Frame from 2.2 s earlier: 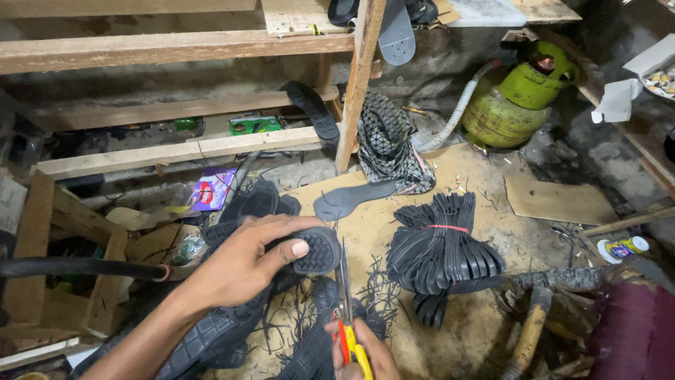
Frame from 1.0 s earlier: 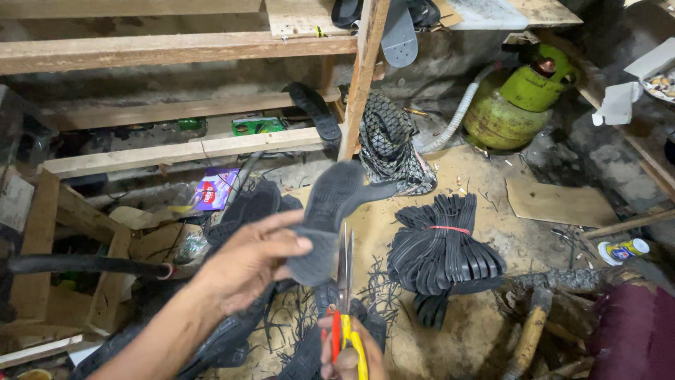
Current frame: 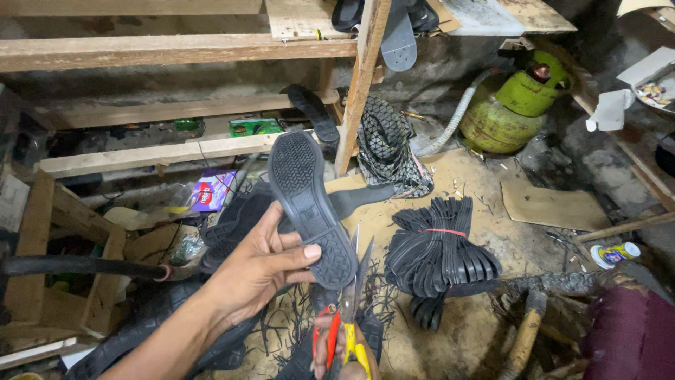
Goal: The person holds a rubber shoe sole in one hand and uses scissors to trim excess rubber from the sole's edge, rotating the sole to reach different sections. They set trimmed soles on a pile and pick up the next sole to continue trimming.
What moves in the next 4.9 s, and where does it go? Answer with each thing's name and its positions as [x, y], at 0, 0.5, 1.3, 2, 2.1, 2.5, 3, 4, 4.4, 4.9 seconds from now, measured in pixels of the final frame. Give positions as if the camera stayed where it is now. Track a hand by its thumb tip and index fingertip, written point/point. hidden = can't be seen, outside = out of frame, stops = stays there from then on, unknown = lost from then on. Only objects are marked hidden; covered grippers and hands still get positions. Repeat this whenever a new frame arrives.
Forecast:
red and yellow scissors: [348, 312] [339, 324] [337, 330] [338, 327] [337, 331] [359, 350] [363, 324] [353, 313] [363, 309] [359, 309]
black rubber shoe sole: [310, 209] [307, 200] [307, 218] [310, 214] [309, 224] [323, 255] [335, 272] [318, 268] [328, 295] [318, 282]
left hand: [315, 251]/[314, 199] [301, 243]/[305, 191] [303, 240]/[314, 198] [307, 242]/[311, 194] [306, 242]/[307, 194] [325, 265]/[320, 215] [334, 288]/[333, 229] [315, 252]/[325, 215] [328, 280]/[339, 240] [321, 267]/[332, 221]
right hand: [343, 344]/[317, 323] [334, 359]/[323, 339] [331, 355]/[321, 342] [338, 370]/[324, 345] [334, 367]/[321, 341] [343, 362]/[321, 330] [348, 358]/[318, 319] [348, 358]/[337, 328] [371, 364]/[342, 342] [371, 364]/[342, 318]

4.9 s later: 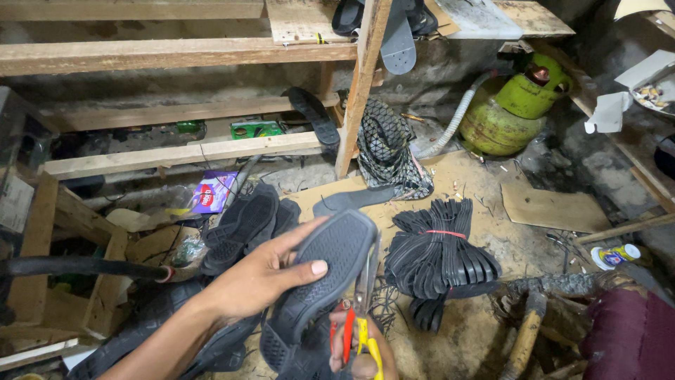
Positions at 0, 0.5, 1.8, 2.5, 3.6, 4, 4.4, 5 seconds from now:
red and yellow scissors: [360, 310] [369, 309] [390, 290] [379, 292] [355, 310] [334, 327] [337, 328] [347, 332]
black rubber shoe sole: [320, 283] [308, 273] [236, 210] [207, 243] stops
black rubber shoe sole: hidden hidden [319, 345] [322, 305] [297, 226] [286, 216] [300, 228] [319, 259]
left hand: [323, 268]/[333, 223] [315, 273]/[332, 230] [279, 246]/[277, 222] [317, 288]/[324, 273] [312, 255]/[312, 218] [301, 247]/[306, 209] [310, 261]/[317, 225] [327, 286]/[337, 252]
right hand: [371, 364]/[343, 319] [381, 364]/[346, 314] [383, 315]/[371, 313] [370, 311]/[361, 322] [358, 340]/[339, 319] [352, 343]/[316, 335] [335, 359]/[320, 344] [348, 364]/[329, 329]

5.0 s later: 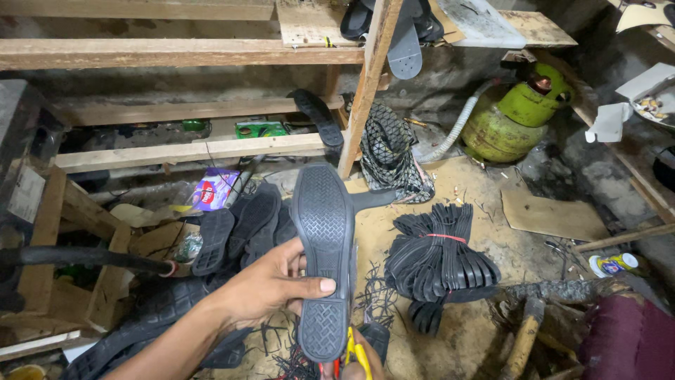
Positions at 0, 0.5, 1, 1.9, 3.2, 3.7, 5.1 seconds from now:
red and yellow scissors: [347, 334] [344, 323] [349, 319] [348, 317] [354, 313] [355, 317] [362, 298]
black rubber shoe sole: [323, 259] [318, 264] [321, 272] [315, 276] [313, 290] [296, 283] [301, 182]
left hand: [330, 286]/[340, 252] [322, 262]/[325, 230] [326, 273]/[334, 236] [319, 256]/[328, 226] [329, 273]/[341, 236] [320, 279]/[338, 245] [271, 200]/[256, 181]
right hand: [347, 365]/[328, 329] [347, 362]/[323, 332] [359, 363]/[327, 320] [340, 360]/[328, 332] [359, 363]/[333, 328] [356, 365]/[336, 326] [361, 334]/[344, 321]

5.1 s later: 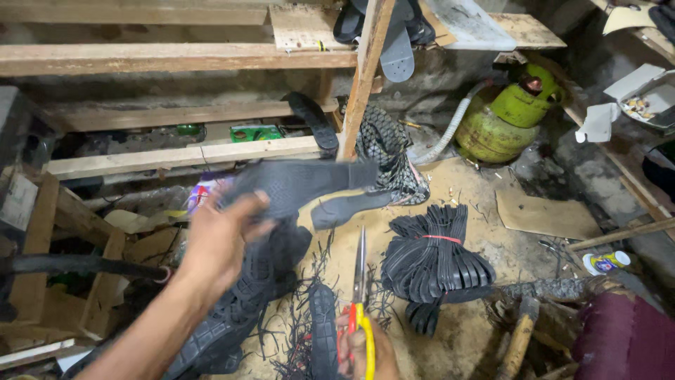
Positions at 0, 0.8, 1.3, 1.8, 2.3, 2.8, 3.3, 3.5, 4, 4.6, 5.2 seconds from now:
red and yellow scissors: [359, 300] [320, 327] [337, 325] [339, 326] [339, 329] [340, 323] [340, 324] [339, 326] [341, 330] [357, 348] [356, 318]
black rubber shoe sole: [295, 185] [276, 201] [296, 218] [303, 222] [302, 228] [314, 249] [310, 247] [314, 254] [316, 274] [328, 288] [330, 296]
left hand: [266, 203]/[251, 185] [305, 236]/[290, 195] [312, 261]/[309, 215] [312, 276]/[317, 221] [304, 281]/[317, 219] [305, 305]/[324, 246] [307, 260]/[315, 221] [311, 267]/[320, 229] [313, 264]/[322, 229] [325, 282]/[330, 247] [326, 296]/[334, 260]
right hand: [358, 336]/[341, 323] [320, 348]/[289, 340] [337, 359]/[323, 342] [337, 366]/[322, 341] [334, 358]/[326, 347] [355, 370]/[322, 341] [347, 344]/[325, 339] [341, 363]/[328, 352] [347, 366]/[328, 333] [348, 363]/[322, 319] [355, 354]/[324, 318]

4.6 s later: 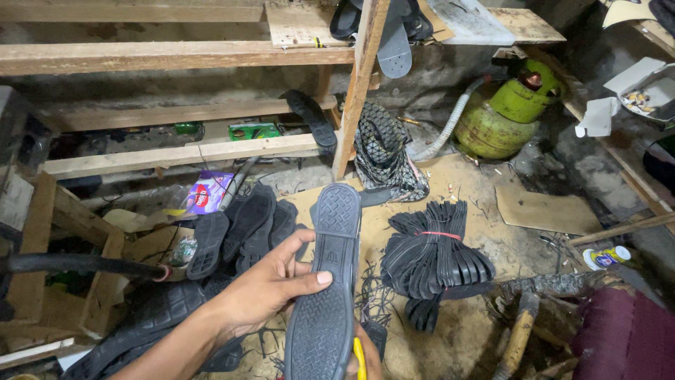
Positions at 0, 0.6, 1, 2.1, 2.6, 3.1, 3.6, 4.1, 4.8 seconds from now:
red and yellow scissors: [358, 344] [356, 315] [354, 311] [352, 318] [348, 321] [345, 323] [359, 307] [332, 316] [329, 325]
black rubber shoe sole: [328, 285] [331, 294] [324, 284] [314, 265] [313, 266] [301, 262] [290, 212] [297, 235] [288, 219]
left hand: [325, 279]/[330, 244] [326, 293]/[334, 258] [318, 258]/[324, 240] [309, 262]/[324, 243] [305, 260]/[325, 240] [292, 254]/[317, 235] [257, 202]/[244, 184] [316, 255]/[316, 231] [305, 263]/[312, 222]
right hand: [348, 360]/[322, 316] [355, 350]/[324, 315] [362, 357]/[340, 312] [350, 355]/[335, 323] [341, 365]/[330, 330] [347, 361]/[340, 340] [346, 340]/[346, 325] [319, 310]/[293, 310] [341, 346]/[317, 339]

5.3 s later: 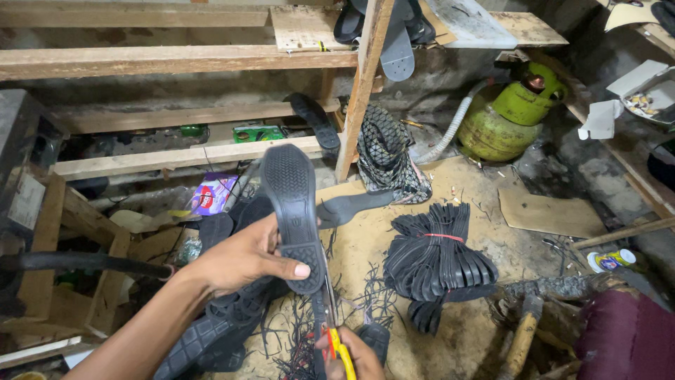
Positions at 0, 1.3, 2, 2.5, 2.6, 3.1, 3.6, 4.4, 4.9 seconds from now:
red and yellow scissors: [333, 325] [391, 300] [352, 297] [401, 296] [406, 293] [398, 306] [363, 301] [346, 318] [342, 316]
black rubber shoe sole: [294, 216] [235, 228] [238, 251] stops
black rubber shoe sole: [320, 317] [320, 317] [326, 338] [327, 357] [321, 320] [395, 305] [316, 287] [311, 291] [303, 283]
left hand: [306, 274]/[317, 219] [265, 254]/[260, 231] [310, 334]/[330, 320] [296, 354]/[301, 336] [303, 315]/[303, 302] [336, 294]/[333, 275] [317, 253]/[323, 230] [323, 265]/[331, 237] [322, 265]/[325, 229]
right hand: [330, 355]/[323, 343] [366, 313]/[365, 315] [332, 324]/[339, 319] [375, 312]/[376, 313] [381, 309]/[384, 309] [363, 307]/[356, 291] [334, 349]/[343, 311] [347, 369]/[329, 326] [347, 362]/[324, 336]

